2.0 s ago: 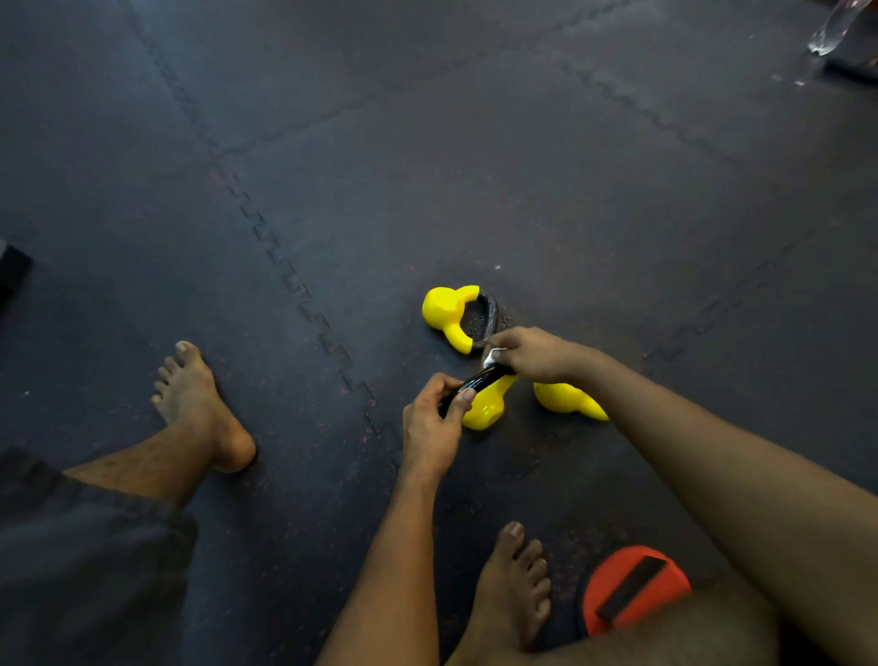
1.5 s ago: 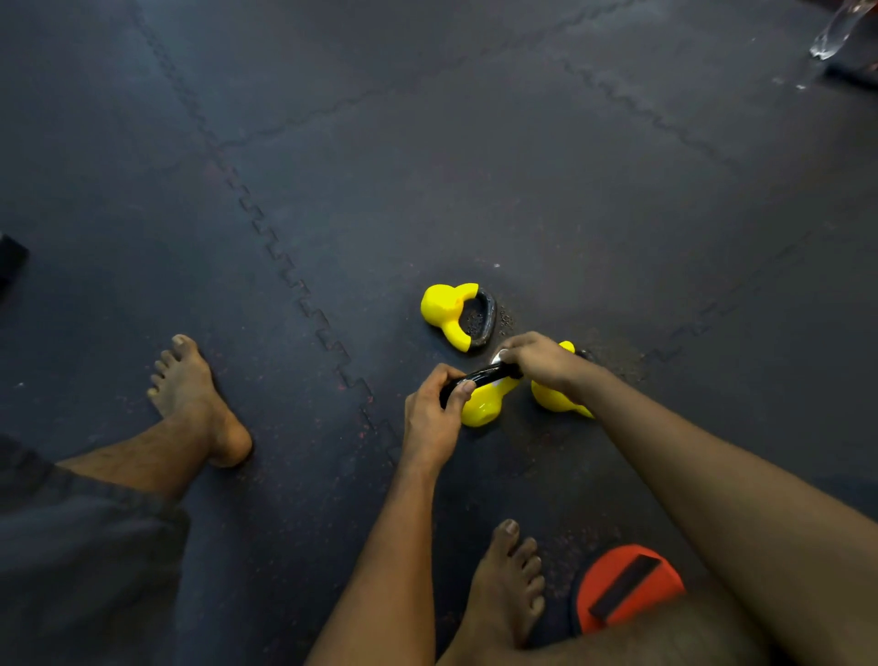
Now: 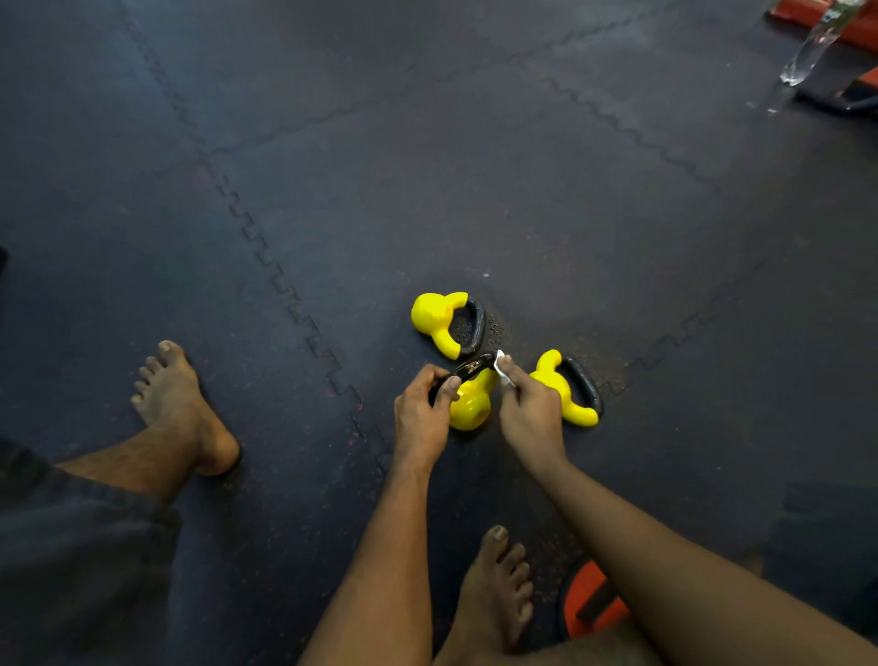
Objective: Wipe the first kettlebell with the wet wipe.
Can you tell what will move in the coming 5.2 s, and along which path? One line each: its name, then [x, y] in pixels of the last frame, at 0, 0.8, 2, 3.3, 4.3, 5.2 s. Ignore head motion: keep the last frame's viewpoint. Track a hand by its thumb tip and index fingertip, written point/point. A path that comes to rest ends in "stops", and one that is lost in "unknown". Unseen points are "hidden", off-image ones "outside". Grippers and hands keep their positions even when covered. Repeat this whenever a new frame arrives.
yellow kettlebell with black handle: [468, 395] [465, 396] [482, 400] [458, 407] [460, 409] [464, 415]
white wet wipe: [501, 364] [490, 351] [483, 356] [487, 363] [476, 382] [484, 371]
left hand: [454, 379]/[454, 387] [456, 380]/[456, 388] [460, 391]/[469, 386] [439, 411]/[435, 406] [453, 420]/[442, 421] [447, 421]/[443, 414]
right hand: [507, 374]/[501, 353] [485, 371]/[472, 352] [489, 369]/[487, 349] [479, 384]/[483, 364] [483, 378]/[481, 369] [483, 380]/[467, 383]

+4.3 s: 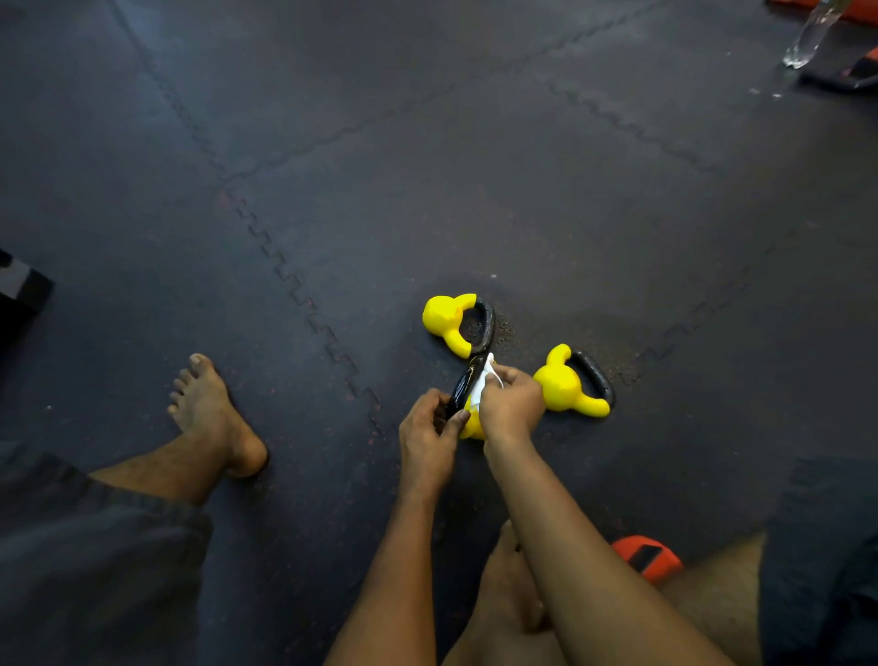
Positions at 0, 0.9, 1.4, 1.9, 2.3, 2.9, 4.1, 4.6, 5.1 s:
white wet wipe: [486, 378] [493, 366] [497, 360] [501, 368] [496, 377] [484, 386] [462, 376] [482, 389] [476, 386]
left hand: [465, 414]/[455, 415] [460, 416]/[455, 409] [474, 391]/[471, 389] [459, 391]/[456, 396] [459, 387]/[456, 395] [452, 385]/[449, 396] [428, 401]/[431, 393] [442, 391]/[444, 394] [449, 388]/[451, 390]
right hand: [492, 373]/[490, 365] [492, 374]/[478, 378] [512, 380]/[503, 355] [507, 384]/[501, 360] [493, 394]/[495, 370] [493, 410]/[482, 379] [478, 370]/[465, 375] [486, 424]/[476, 388] [478, 419]/[459, 389]

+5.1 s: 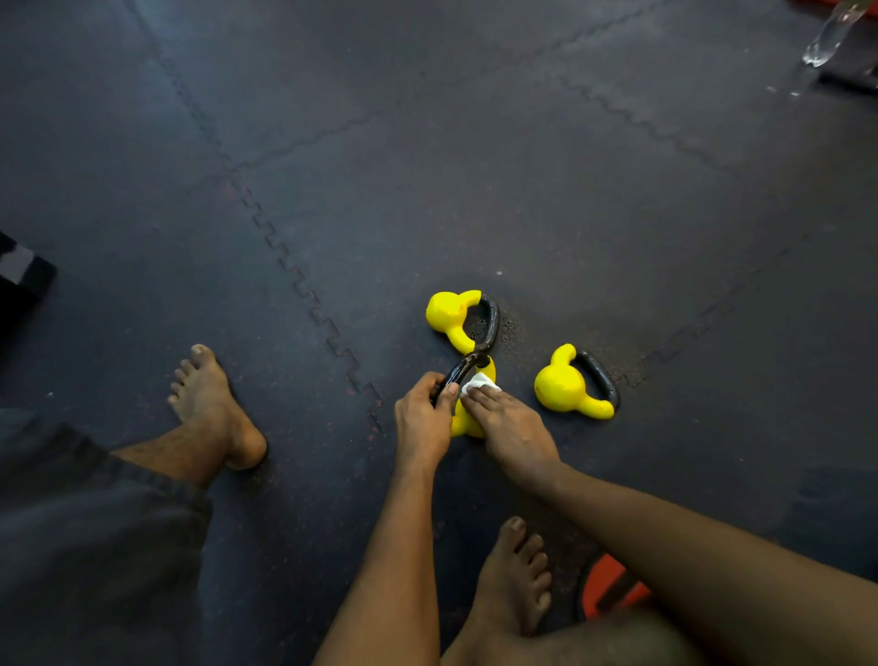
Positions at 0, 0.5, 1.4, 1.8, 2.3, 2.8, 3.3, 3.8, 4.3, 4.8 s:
white wet wipe: [479, 384] [473, 394] [502, 380] [489, 391] [491, 392] [505, 406] [498, 402] [459, 406] [471, 414] [483, 394]
left hand: [452, 385]/[453, 388] [443, 387]/[447, 390] [442, 383]/[445, 391] [440, 383]/[442, 393] [448, 381]/[446, 390] [422, 391]/[423, 401] [426, 394]/[428, 401] [441, 378]/[434, 399] [441, 379]/[446, 360] [450, 397]/[450, 375]
right hand: [480, 418]/[461, 386] [486, 430]/[460, 396] [515, 386]/[502, 374] [496, 417]/[486, 386] [502, 410]/[492, 388] [518, 414]/[508, 393] [507, 412]/[498, 393] [471, 427]/[453, 402] [466, 432]/[462, 398] [483, 403]/[476, 376]

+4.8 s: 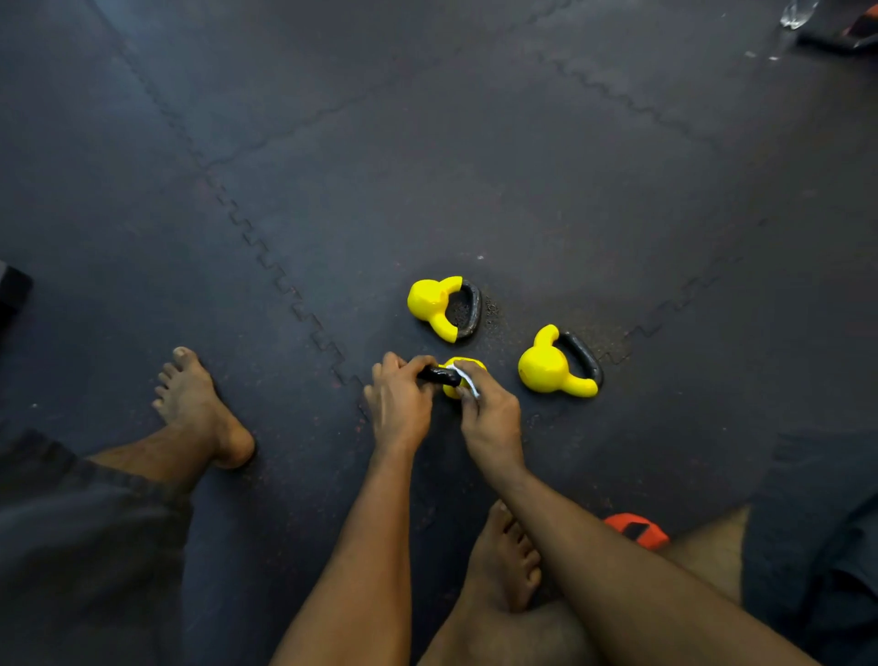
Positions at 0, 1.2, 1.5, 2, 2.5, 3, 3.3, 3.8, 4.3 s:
yellow kettlebell with black handle: [453, 376] [447, 383] [449, 374] [441, 388] [430, 391] [429, 395] [423, 403] [400, 412] [388, 413]
white wet wipe: [465, 379] [462, 352] [461, 368] [476, 391] [458, 369] [457, 420] [443, 383] [413, 386] [403, 388]
left hand: [434, 384]/[433, 362] [444, 380]/[435, 396] [443, 371]/[433, 387] [425, 359]/[421, 383] [412, 359]/[409, 385] [403, 367]/[405, 393] [405, 377]/[411, 402] [357, 383]/[372, 401] [361, 399]/[341, 386]
right hand: [465, 388]/[457, 362] [465, 377]/[461, 351] [469, 406]/[454, 370] [479, 393]/[469, 380] [466, 373]/[449, 367] [466, 387]/[459, 402] [449, 397]/[444, 388] [424, 419]/[411, 380] [417, 425]/[399, 386]

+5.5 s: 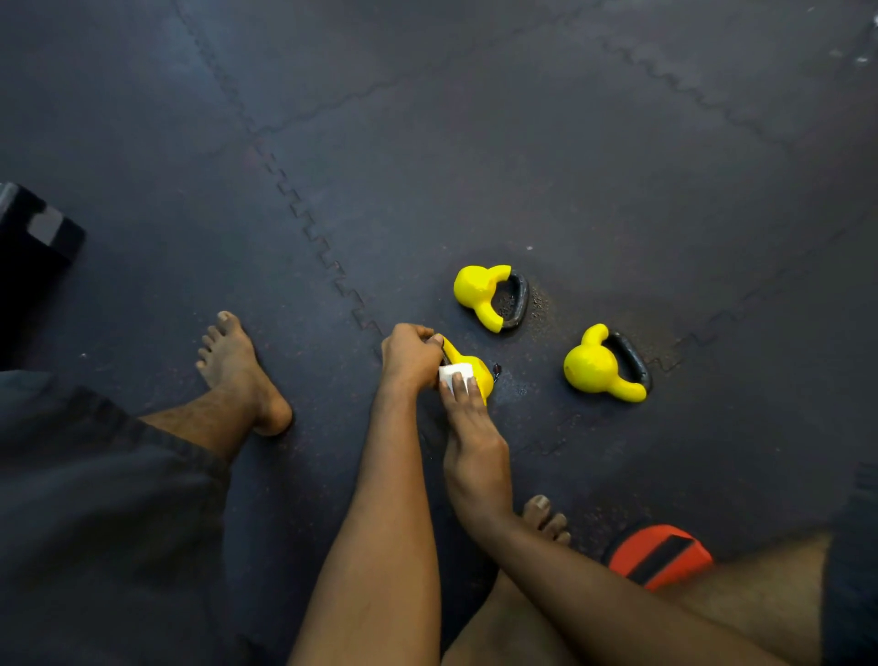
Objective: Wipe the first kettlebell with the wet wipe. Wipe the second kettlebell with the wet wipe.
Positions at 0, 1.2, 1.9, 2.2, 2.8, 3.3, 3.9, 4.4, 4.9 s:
yellow kettlebell with black handle: [461, 373] [478, 377] [415, 358] [371, 349] [359, 346] stops
yellow kettlebell with black handle: [488, 295] [488, 295] [488, 295] [488, 295] [488, 295] [498, 295] [485, 308] [472, 329] [473, 389]
white wet wipe: [456, 375] [526, 368] [434, 303] [388, 292] [437, 325] [548, 329] [550, 306] [556, 315] [529, 372]
left hand: [435, 337]/[431, 333] [460, 349]/[454, 359] [388, 334]/[387, 345] [341, 317]/[341, 327] [334, 337]/[321, 343] [493, 281]/[492, 276] [506, 276]/[503, 269] [466, 306]/[455, 308] [457, 365]/[448, 366]
right hand: [463, 431]/[450, 377] [543, 375]/[528, 372] [450, 295]/[439, 298] [407, 288]/[398, 291] [455, 319]/[441, 319] [571, 326]/[557, 325] [570, 307]/[558, 302] [574, 313]/[561, 311] [545, 374]/[531, 368]

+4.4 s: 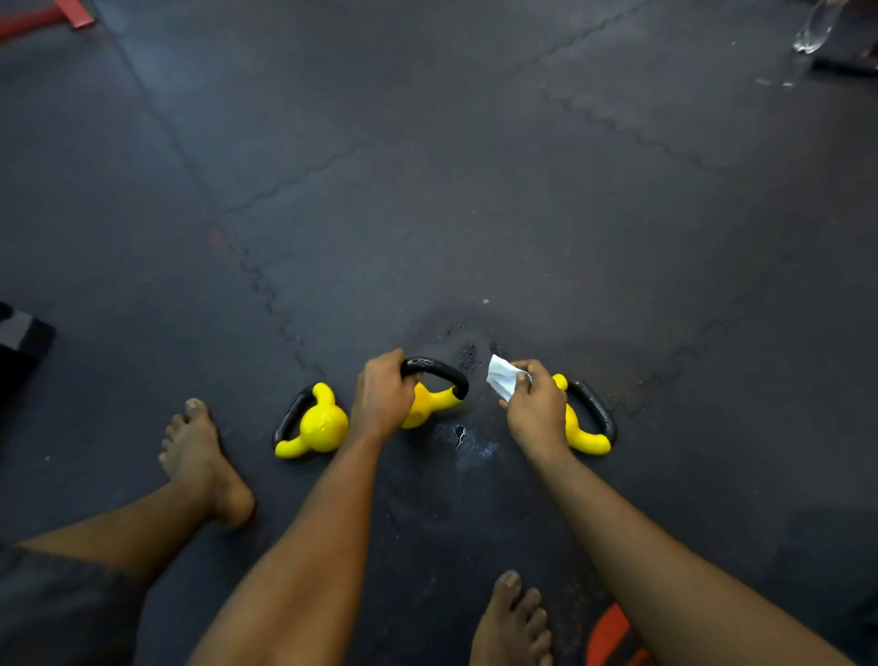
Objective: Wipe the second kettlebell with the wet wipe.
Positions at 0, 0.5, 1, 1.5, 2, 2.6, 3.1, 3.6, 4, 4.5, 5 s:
yellow kettlebell with black handle: [428, 394] [433, 458] stops
white wet wipe: [503, 376] [481, 440] [460, 437] [459, 444] [471, 421] [458, 413] [460, 415] [455, 420] [461, 429] [459, 431] [478, 449]
left hand: [415, 375]/[404, 378] [409, 440]/[401, 440] [409, 440]/[400, 444] [409, 441]/[401, 444] [411, 442]/[403, 444] [409, 440]/[399, 445] [409, 441]/[400, 445] [417, 438]/[408, 440] [419, 439]/[412, 441] [411, 439]/[406, 439] [419, 444]/[415, 440]
right hand: [521, 373]/[509, 372] [496, 441]/[483, 434] [452, 461]/[464, 426] [432, 457]/[473, 420] [477, 430]/[465, 406] [451, 440]/[454, 409] [459, 435]/[455, 405] [455, 464]/[459, 406] [453, 459]/[468, 412] [456, 432]/[453, 416] [475, 455]/[466, 442]

